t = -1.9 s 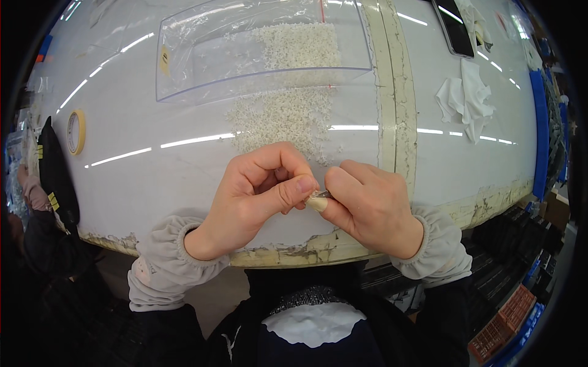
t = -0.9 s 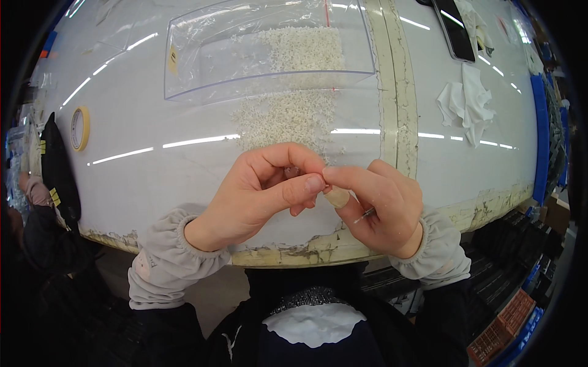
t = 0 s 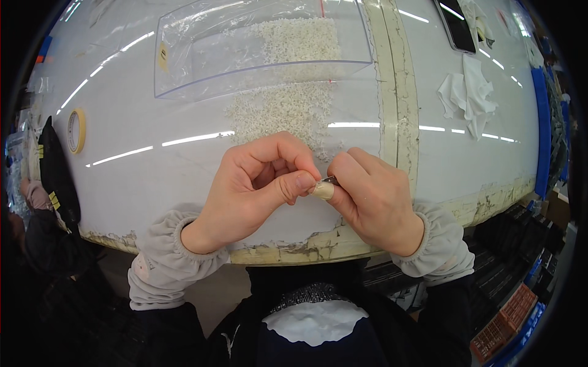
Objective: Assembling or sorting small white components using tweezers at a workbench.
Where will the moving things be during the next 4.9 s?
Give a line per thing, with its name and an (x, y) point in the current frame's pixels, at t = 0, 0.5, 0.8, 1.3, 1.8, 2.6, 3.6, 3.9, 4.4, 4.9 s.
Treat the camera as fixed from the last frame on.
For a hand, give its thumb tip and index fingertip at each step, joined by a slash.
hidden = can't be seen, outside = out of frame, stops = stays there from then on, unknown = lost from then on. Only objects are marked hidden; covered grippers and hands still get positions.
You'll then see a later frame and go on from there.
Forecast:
small metal blade tool: (329, 180) (328, 185) (329, 184) (326, 183) (328, 182) (351, 209) (352, 161) (346, 167) (372, 220) (387, 225)
tiny white plastic component: (317, 183) (315, 186) (316, 185) (316, 183) (317, 183) (292, 149) hidden hidden hidden hidden
left hand: (312, 180)/(314, 177) (312, 184)/(313, 180) (310, 185)/(311, 181) (310, 183)/(314, 178) (310, 182)/(314, 179) (286, 150)/(296, 149) (294, 151)/(314, 145) (282, 138)/(303, 133) (313, 172)/(323, 169) (319, 184)/(336, 181)
right hand: (318, 182)/(337, 181) (318, 188)/(337, 185) (318, 187)/(336, 185) (318, 187)/(337, 187) (317, 186)/(336, 185) (337, 186)/(324, 171) (349, 166)/(344, 150) (345, 172)/(340, 161) (337, 189)/(330, 180) (339, 195)/(336, 185)

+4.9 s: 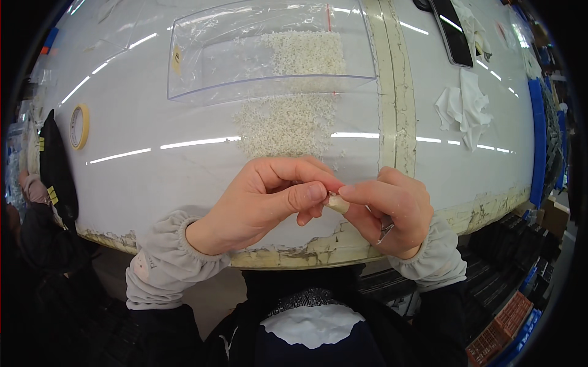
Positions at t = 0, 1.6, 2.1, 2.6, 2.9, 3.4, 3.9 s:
small metal blade tool: (386, 229) (332, 194) (331, 196) (330, 197) (333, 192) stops
right hand: (341, 201)/(339, 191) (319, 199)/(340, 192) unknown

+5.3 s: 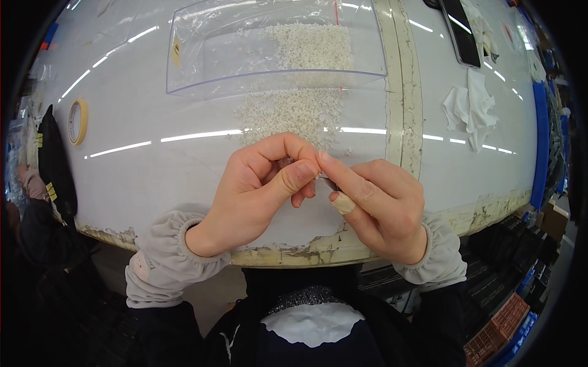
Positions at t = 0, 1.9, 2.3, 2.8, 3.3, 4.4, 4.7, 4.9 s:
small metal blade tool: (331, 184) (327, 188) (327, 188) (330, 186) (370, 175) (364, 207) (353, 181) (346, 181)
tiny white plastic component: hidden (319, 179) (319, 178) (319, 177) hidden (333, 190) (335, 183) (334, 184)
right hand: (336, 198)/(324, 164) (336, 199)/(321, 171) (335, 199)/(321, 171) (335, 197)/(324, 168) (344, 186)/(344, 159) (349, 191)/(335, 176) (333, 185)/(342, 166) (329, 186)/(343, 179)

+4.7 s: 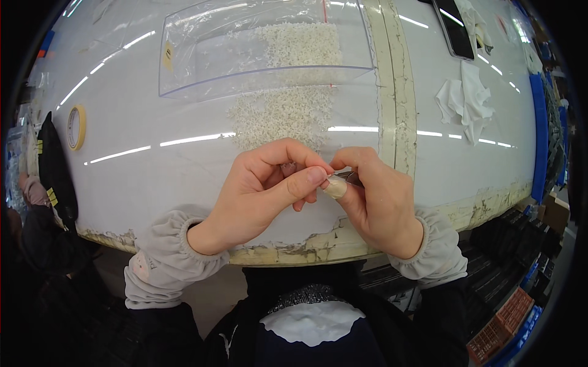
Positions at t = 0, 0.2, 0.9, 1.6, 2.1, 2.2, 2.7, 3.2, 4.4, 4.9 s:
small metal blade tool: (345, 176) (339, 177) (337, 179) (336, 179) (335, 182) (350, 185) (350, 168) (334, 174) (373, 212) (367, 199)
left hand: (319, 176)/(327, 171) (318, 178)/(325, 175) (317, 178)/(325, 178) (315, 175)/(323, 174) (314, 175)/(319, 178) (312, 171)/(319, 172) (251, 122)/(265, 115) (267, 142)/(286, 133) (315, 177)/(325, 177) (318, 175)/(321, 175)
right hand: (325, 181)/(334, 162) (323, 182)/(337, 175) (327, 182)/(341, 184) (324, 182)/(340, 183) (325, 183)/(337, 182) (324, 184)/(333, 181) (346, 173)/(336, 149) (341, 176)/(326, 159) (340, 197)/(336, 184) (327, 192)/(335, 182)

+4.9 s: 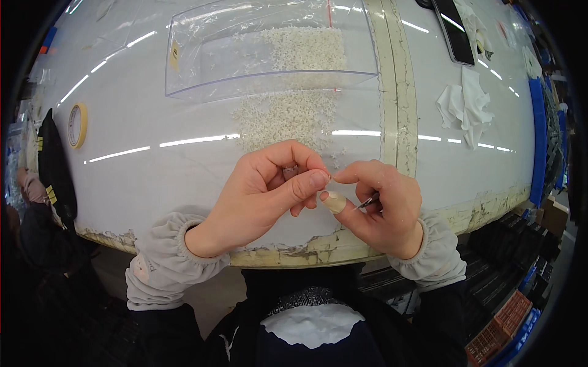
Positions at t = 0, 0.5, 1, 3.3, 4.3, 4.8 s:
small metal blade tool: (369, 201) (341, 185) (335, 190) hidden (358, 180) (323, 177)
tiny white plastic component: (330, 179) (328, 185) (326, 189) hidden (317, 168) (313, 169)

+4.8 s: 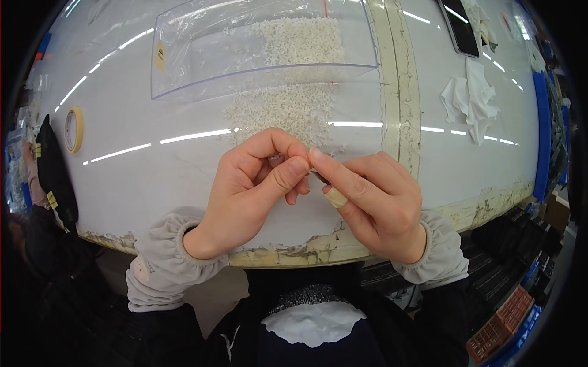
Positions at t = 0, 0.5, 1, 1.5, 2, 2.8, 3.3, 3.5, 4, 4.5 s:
small metal blade tool: (321, 177) (320, 180) (338, 176) (368, 199) (366, 211) (337, 177) (337, 182) (337, 183) (337, 182) (345, 183)
tiny white plastic component: (310, 170) (310, 172) (312, 171) (327, 181) (329, 191) (326, 181) (325, 183) stops
left hand: (303, 164)/(307, 161) (304, 166)/(308, 163) (306, 165)/(310, 163) (319, 179)/(325, 177) (324, 186)/(331, 184) (314, 180)/(322, 179) (309, 180)/(317, 182) (306, 178)/(315, 183) stops
right hand: (334, 193)/(317, 162) (337, 196)/(315, 165) (337, 190)/(321, 164) (344, 192)/(335, 176) (343, 200)/(332, 179) (330, 184)/(340, 179) (329, 187)/(344, 186) stops

